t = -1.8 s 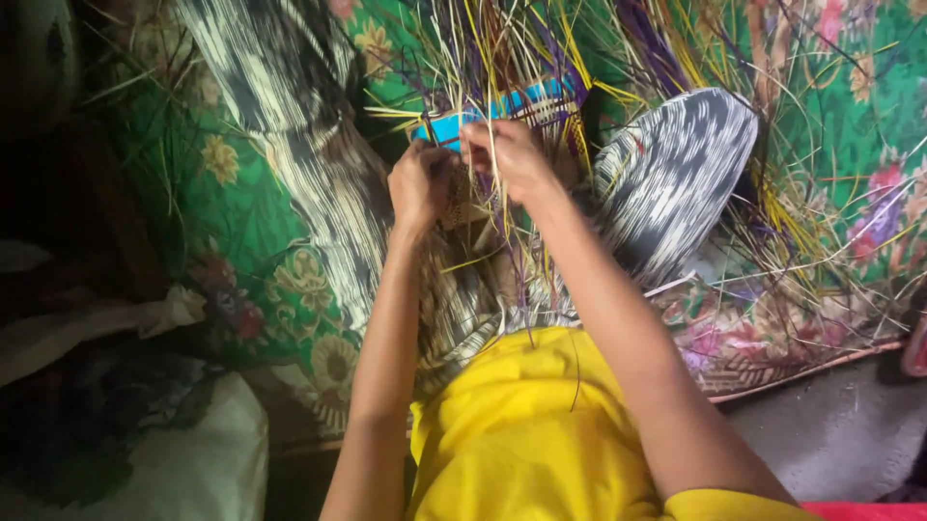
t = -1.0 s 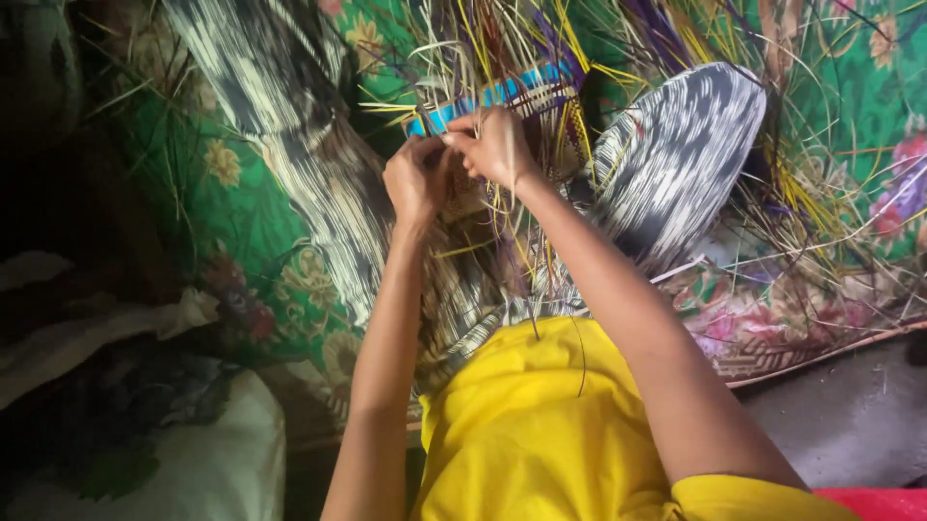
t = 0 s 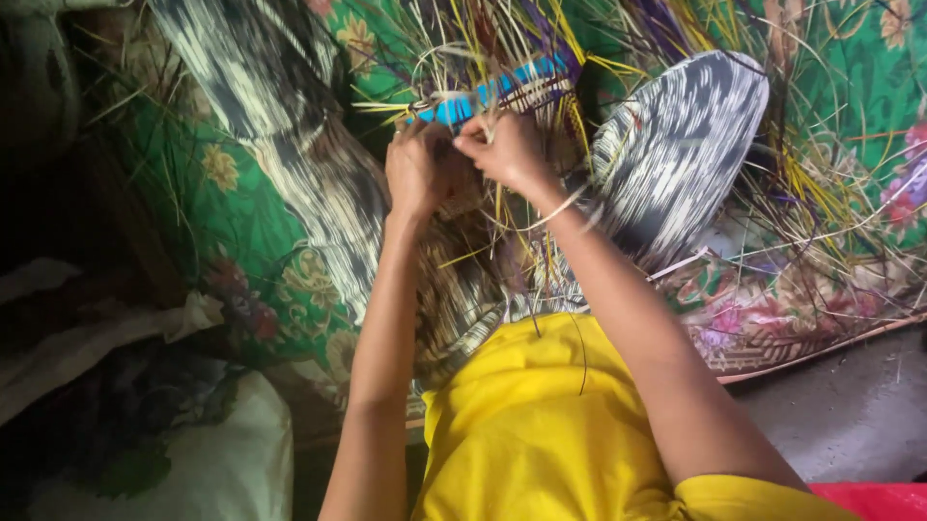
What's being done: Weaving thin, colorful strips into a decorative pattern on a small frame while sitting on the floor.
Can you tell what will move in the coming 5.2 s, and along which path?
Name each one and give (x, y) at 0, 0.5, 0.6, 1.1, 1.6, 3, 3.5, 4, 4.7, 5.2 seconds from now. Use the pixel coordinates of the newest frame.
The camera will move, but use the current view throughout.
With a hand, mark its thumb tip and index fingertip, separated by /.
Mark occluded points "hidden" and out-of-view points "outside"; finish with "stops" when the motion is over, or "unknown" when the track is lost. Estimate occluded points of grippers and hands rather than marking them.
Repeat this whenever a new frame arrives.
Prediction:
bunch of thin cream, yellow and purple strips: (490, 139) (493, 131) (492, 148) (487, 170) (487, 123) (464, 78) (498, 118) (504, 147) (493, 112) (488, 112)
left hand: (452, 150)/(447, 145) (457, 151)/(450, 152) (453, 152)/(447, 149) (461, 149)/(450, 150) (458, 154)/(458, 151) (460, 148)/(450, 137) (470, 142)/(451, 138) (455, 151)/(453, 143) (464, 145)/(459, 135) (466, 139)/(449, 116)
right hand: (467, 143)/(466, 135) (462, 133)/(465, 133) (465, 157)/(472, 160) (466, 174)/(471, 167) (449, 112)/(448, 107) (422, 66)/(423, 66) (465, 136)/(464, 121) (483, 152)/(495, 152) (467, 117)/(472, 114) (466, 119)/(462, 112)

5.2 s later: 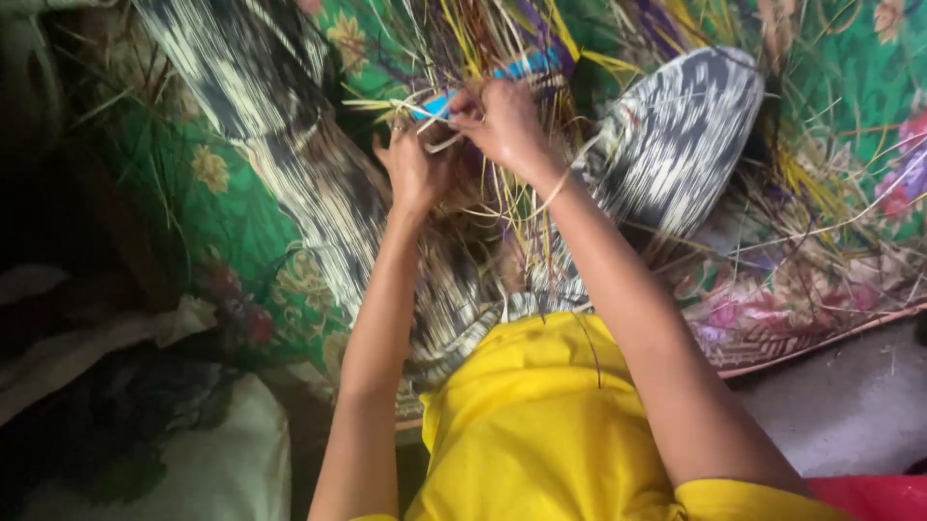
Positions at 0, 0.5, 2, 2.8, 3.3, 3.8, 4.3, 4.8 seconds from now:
small blue weaving frame with woven panel: (490, 123) (488, 122) (480, 132) (474, 135) (482, 140) stops
bunch of thin cream, yellow and purple strips: (481, 113) (494, 157) (491, 154) (487, 106) (501, 115) (517, 135) (485, 79) (512, 122)
left hand: (459, 141)/(443, 118) (452, 145)/(451, 143) (464, 146)/(459, 142) (464, 128)/(449, 130) (473, 138)/(463, 124) (478, 130)/(460, 132) (475, 136)/(465, 125) (483, 126)/(466, 126)
right hand: (460, 120)/(456, 113) (485, 155)/(492, 153) (476, 165)/(498, 165) (455, 113)/(447, 96) (471, 126)/(496, 121) (493, 154)/(509, 151) (454, 69)/(467, 48) (475, 132)/(483, 126)

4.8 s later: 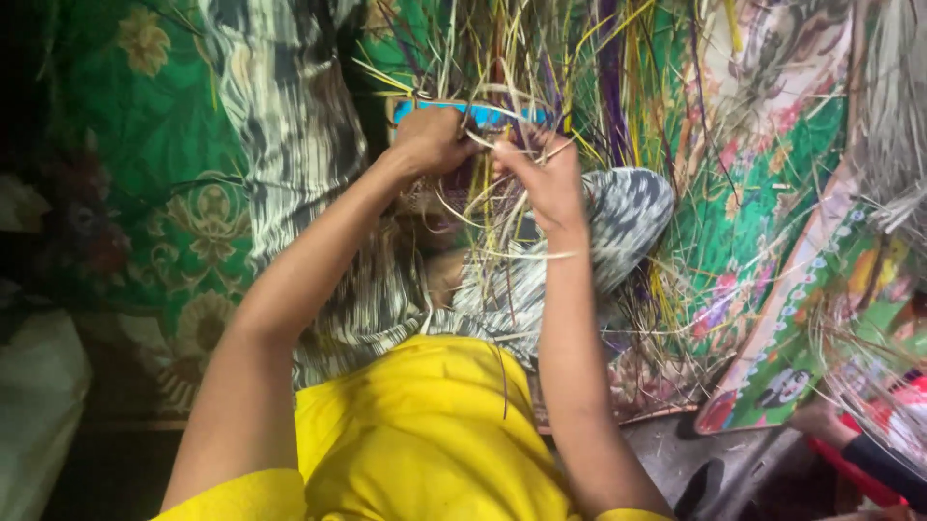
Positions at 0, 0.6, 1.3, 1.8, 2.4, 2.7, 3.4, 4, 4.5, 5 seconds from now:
bunch of thin cream, yellow and purple strips: (527, 153) (519, 170) (518, 141) (506, 170) (520, 138) (545, 130) (517, 139) (531, 135) (538, 145) (516, 157)
right hand: (494, 146)/(501, 146) (489, 164)/(500, 172) (477, 132)/(498, 131) (480, 165)/(484, 180) (497, 122)/(501, 115) (518, 116)/(515, 130) (489, 138)/(496, 141) (500, 132)/(505, 125) (509, 140)/(513, 139) (484, 170)/(489, 171)

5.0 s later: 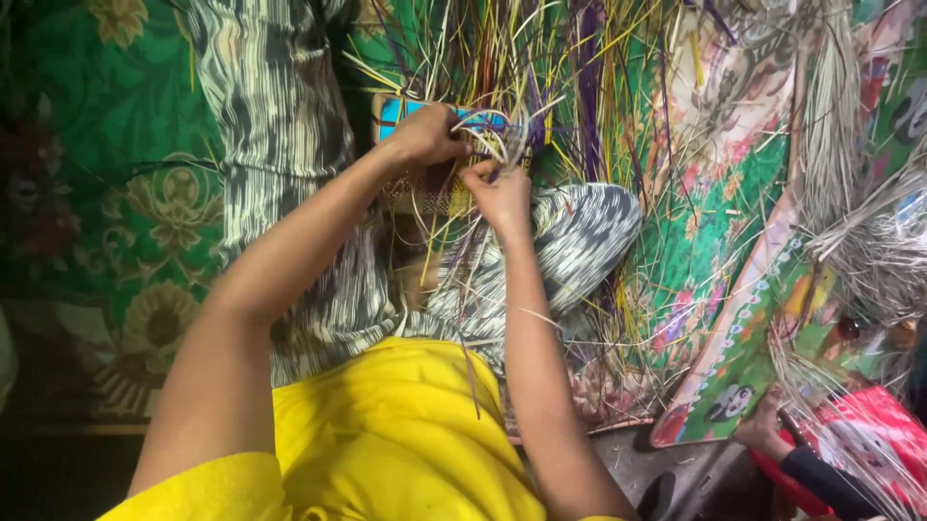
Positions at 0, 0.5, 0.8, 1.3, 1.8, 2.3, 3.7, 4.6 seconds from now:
bunch of thin cream, yellow and purple strips: (498, 168) (530, 126) (526, 148) (500, 169) (507, 147) (510, 172) (497, 184) (536, 143)
left hand: (466, 156)/(453, 147) (480, 162)/(459, 150) (467, 156)/(454, 150) (464, 155)/(449, 146) (468, 156)/(450, 143) (471, 156)/(455, 149) (474, 158)/(460, 143) (476, 158)/(472, 149)
right hand: (466, 177)/(471, 179) (497, 106)/(511, 120) (490, 143)/(503, 154) (471, 167)/(474, 171) (474, 145)/(504, 148) (482, 171)/(492, 184) (475, 190)/(471, 191) (513, 133)/(522, 120)

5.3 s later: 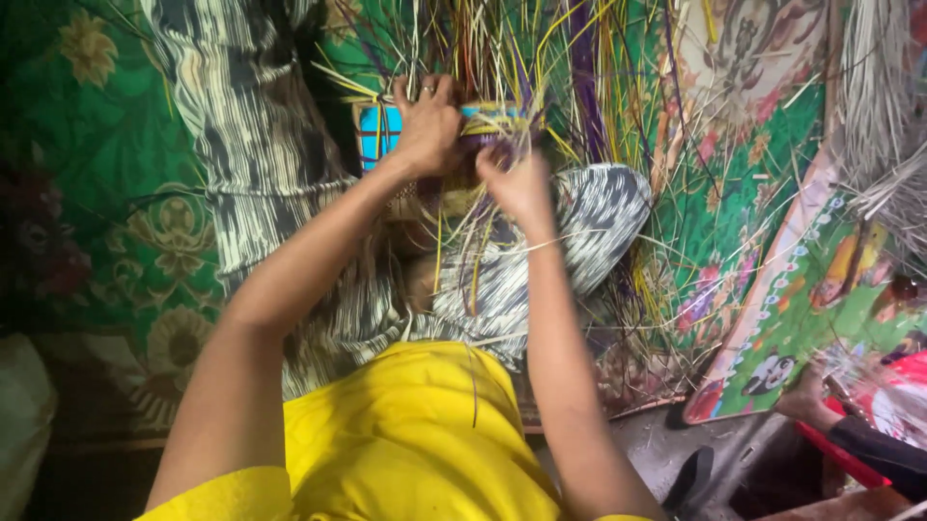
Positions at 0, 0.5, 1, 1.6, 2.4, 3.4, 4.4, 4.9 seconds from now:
small blue weaving frame with woven panel: (442, 159) (440, 159) (441, 158) (438, 160) (427, 161) (422, 159) (420, 165) (430, 172)
bunch of thin cream, yellow and purple strips: (507, 159) (518, 131) (522, 148) (517, 145) (518, 158) (509, 141) (493, 127) (438, 67)
left hand: (477, 147)/(464, 115) (483, 143)/(459, 141) (470, 146)/(468, 132) (483, 153)/(471, 131) (480, 154)/(456, 129) (468, 143)/(456, 134) (470, 117)/(473, 113) (458, 76)/(460, 72)
right hand: (486, 159)/(491, 161) (494, 122)/(546, 121) (487, 148)/(497, 138) (495, 148)/(503, 127) (484, 159)/(490, 146) (483, 141)/(478, 159) (473, 160)/(476, 156) (406, 314)/(404, 283)

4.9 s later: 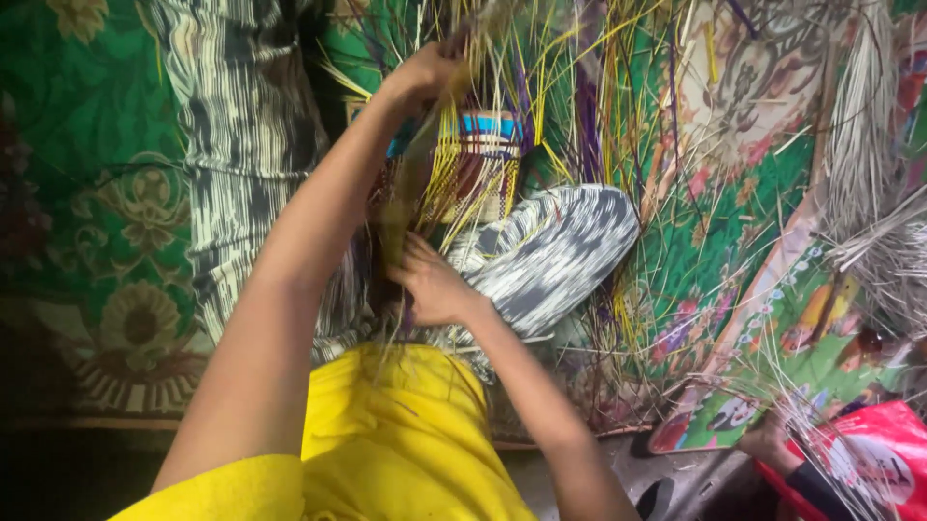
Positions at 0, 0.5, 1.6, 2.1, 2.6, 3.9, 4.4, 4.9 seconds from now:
small blue weaving frame with woven panel: (439, 162) (439, 162) (439, 162) (435, 154) (443, 158) (423, 156) stops
bunch of thin cream, yellow and purple strips: (452, 64) (452, 50) (444, 47) (443, 66) (441, 48) stops
left hand: (472, 75)/(472, 72) (463, 59)/(464, 71) (452, 32)/(404, 60) (448, 140)/(441, 139) (473, 195)/(474, 147) (465, 144)/(466, 137) (469, 139)/(457, 139) (472, 149)/(465, 145)
right hand: (391, 305)/(392, 274) (501, 205)/(486, 172) (520, 128)/(508, 138) (413, 68)/(434, 90) (424, 56)/(431, 47) (493, 173)/(505, 141) (484, 140)/(474, 135) (493, 139)/(493, 144)

